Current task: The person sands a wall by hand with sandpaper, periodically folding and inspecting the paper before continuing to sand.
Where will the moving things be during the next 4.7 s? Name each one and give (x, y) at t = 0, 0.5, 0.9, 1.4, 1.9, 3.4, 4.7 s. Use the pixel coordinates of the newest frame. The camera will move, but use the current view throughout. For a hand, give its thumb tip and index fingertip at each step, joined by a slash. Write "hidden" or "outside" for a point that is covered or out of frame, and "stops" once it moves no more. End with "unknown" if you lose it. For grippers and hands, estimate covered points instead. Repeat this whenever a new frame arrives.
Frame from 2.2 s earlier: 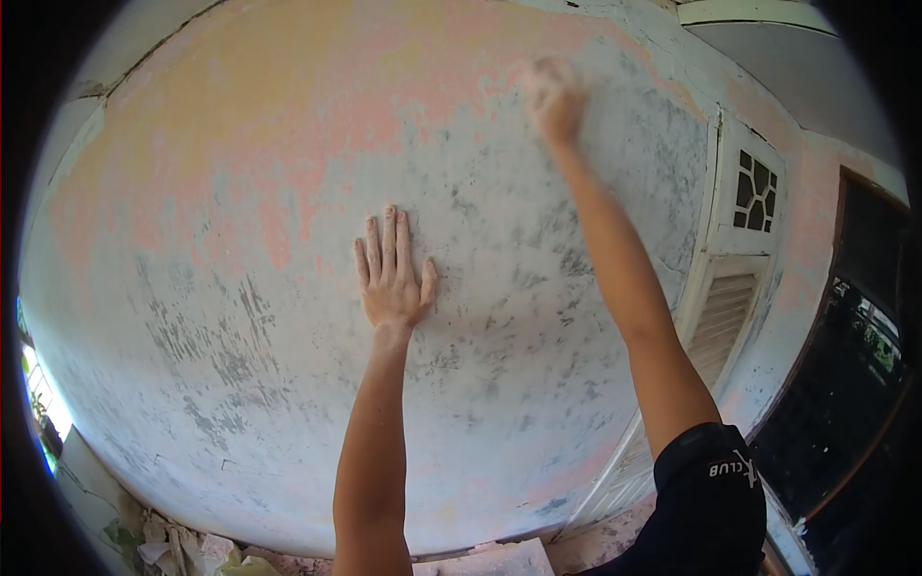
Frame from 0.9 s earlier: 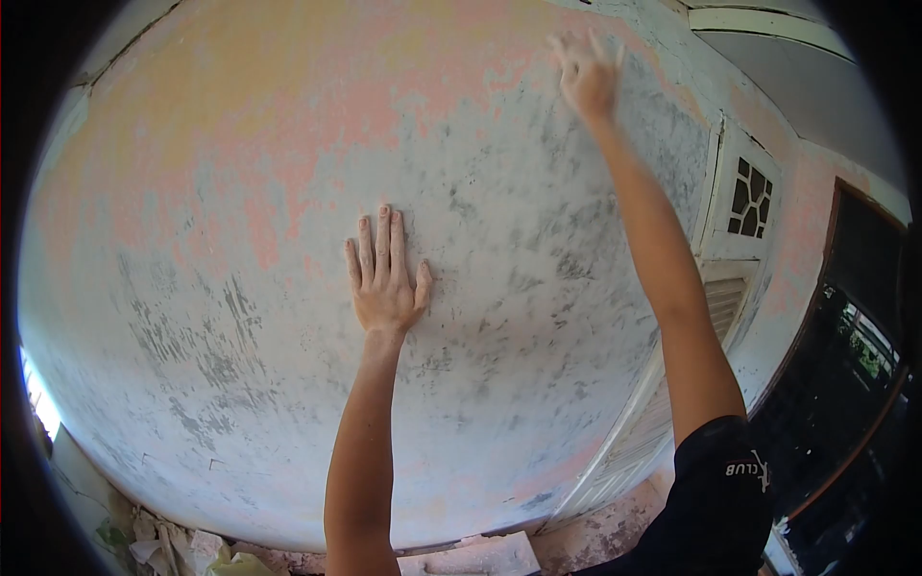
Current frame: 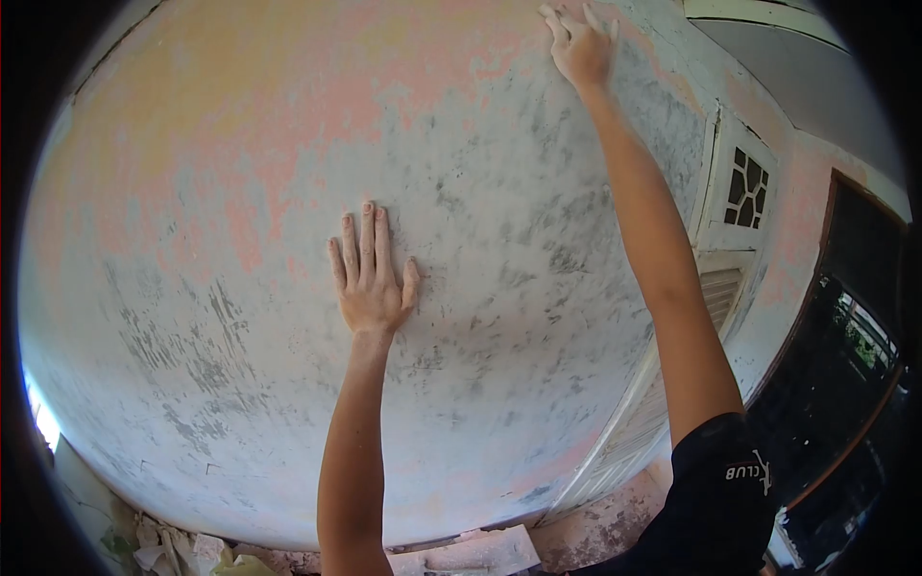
dusty folded sandpaper: (566, 20) (575, 56) (583, 42) (560, 90) hidden (505, 555) (575, 523)
right hand: (552, 23)/(545, 14) (558, 55)/(551, 42) (566, 46)/(560, 35) (565, 87)/(556, 75) (537, 190)/(531, 180) (496, 547)/(490, 547) (639, 477)/(640, 467)

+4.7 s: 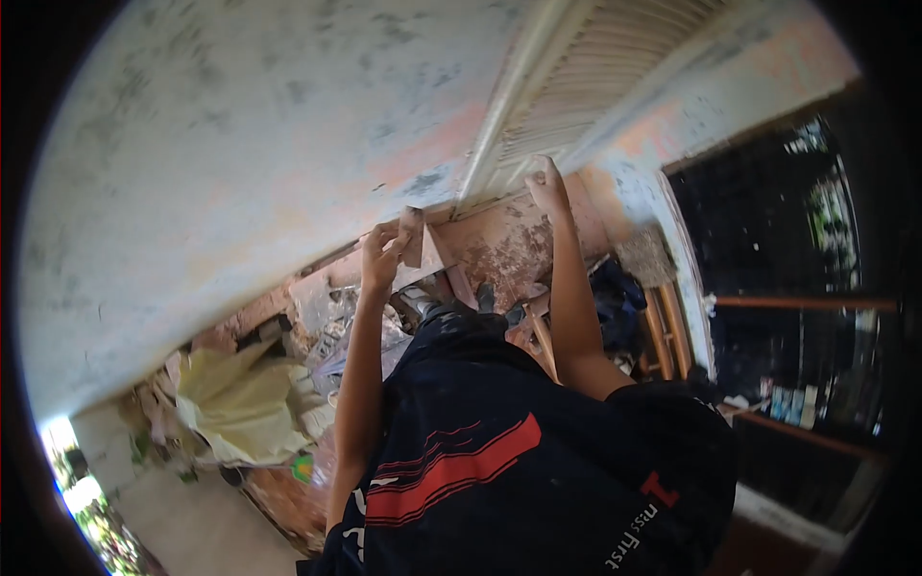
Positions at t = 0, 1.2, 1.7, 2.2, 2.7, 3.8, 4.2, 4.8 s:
dusty folded sandpaper: (411, 236) (430, 229) (429, 232) (429, 236) (431, 237) (442, 230) (434, 221) (428, 186)
left hand: (406, 231)/(406, 227) (424, 224)/(422, 220) (425, 226)/(423, 223) (425, 229)/(423, 226) (426, 232)/(424, 228) (437, 225)/(435, 220) (429, 216)/(427, 212) (421, 185)/(418, 178)
right hand: (525, 178)/(528, 164) (546, 206)/(551, 207) (540, 205)/(547, 198) (545, 202)/(546, 195) (544, 197)/(555, 198) (531, 191)/(536, 183) (510, 169)/(511, 163) (449, 178)/(438, 195)

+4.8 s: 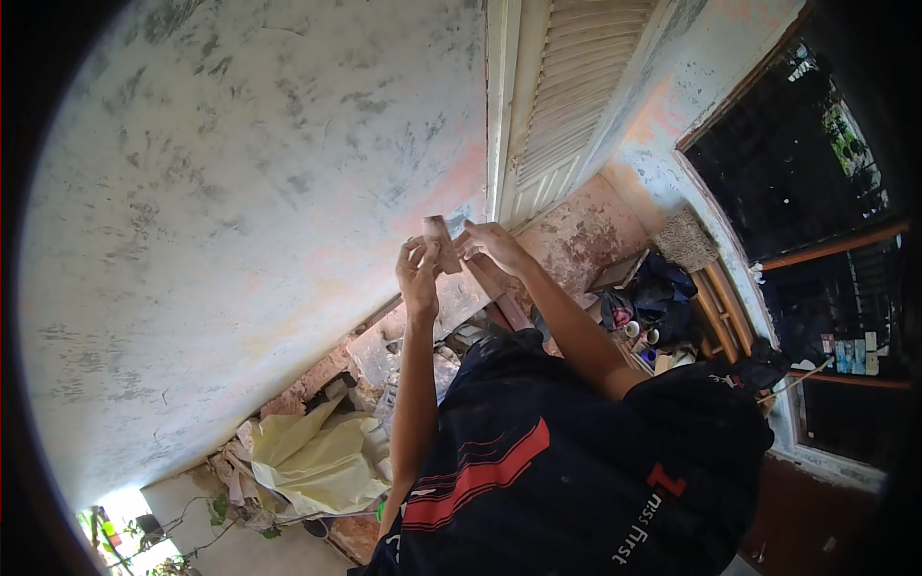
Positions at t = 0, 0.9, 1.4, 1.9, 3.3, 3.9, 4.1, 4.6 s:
dusty folded sandpaper: (442, 243) (446, 243) (455, 244) (440, 225) hidden (387, 204) (401, 227) (399, 248)
left hand: (435, 244)/(431, 238) (448, 239)/(442, 243) (449, 249)/(445, 241) (432, 230)/(427, 228) (218, 143)/(161, 129) (372, 217)/(374, 204) (374, 233)/(376, 226) (386, 254)/(390, 248)
right hand: (460, 229)/(455, 247) (473, 225)/(468, 230) (456, 232)/(446, 236) (439, 223)/(431, 231) (341, 53)/(338, 43) (386, 207)/(380, 191) (405, 228)/(409, 222) (396, 250)/(395, 248)

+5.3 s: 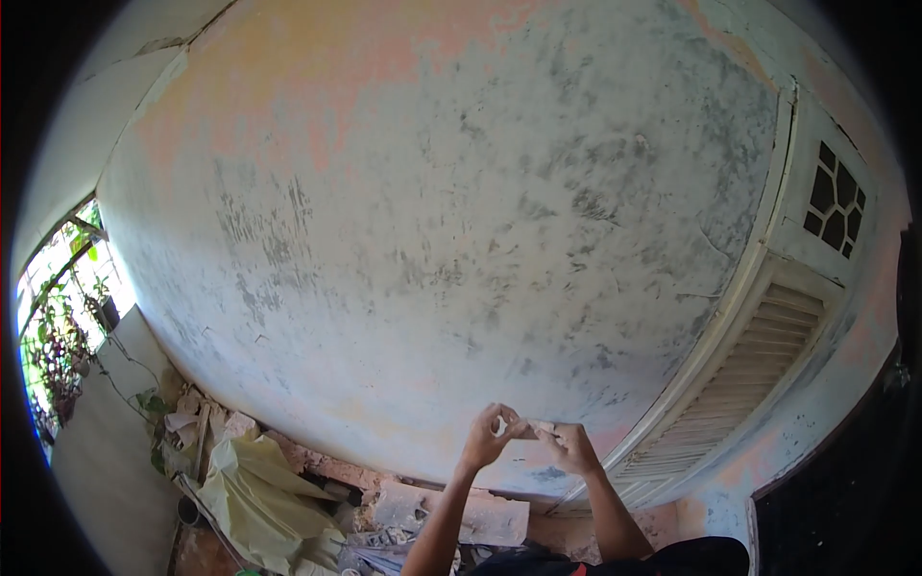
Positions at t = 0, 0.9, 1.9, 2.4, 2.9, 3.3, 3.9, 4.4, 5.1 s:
dusty folded sandpaper: (530, 429) (567, 213) (529, 8) (498, 26) (571, 21) (488, 24) (533, 6) (467, 24) (419, 7)
left hand: (524, 425)/(515, 422) (526, 245)/(518, 216) unknown
right hand: (540, 432)/(533, 423) (584, 229)/(571, 209) (530, 28)/(511, 1) (511, 49)/(491, 32) (550, 41)/(536, 17) (495, 54)/(474, 33) (515, 33)/(501, 7) (492, 47)/(473, 27) (449, 20)/(432, 4)

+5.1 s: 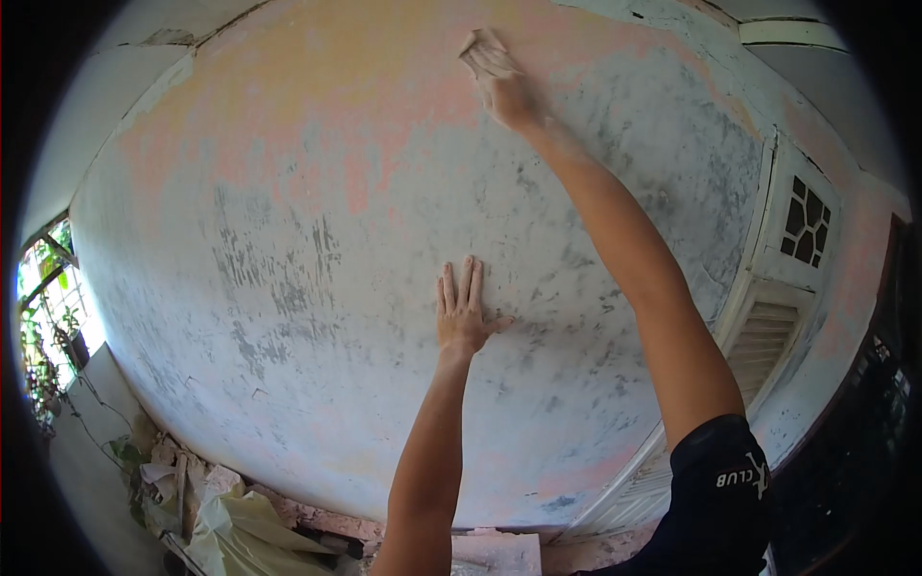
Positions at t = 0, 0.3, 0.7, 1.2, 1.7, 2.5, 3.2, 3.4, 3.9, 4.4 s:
dusty folded sandpaper: (483, 50) (547, 31) (576, 33) (614, 39) (596, 28) (567, 44) (441, 514) (454, 538) (474, 545) (453, 554)
right hand: (510, 69)/(495, 50) (519, 49)/(515, 31) (548, 43)/(552, 19) (587, 49)/(591, 29) (575, 49)/(572, 27) (534, 62)/(529, 37) (447, 503)/(438, 511) (460, 525)/(452, 534) (476, 529)/(469, 542) (453, 544)/(434, 548)

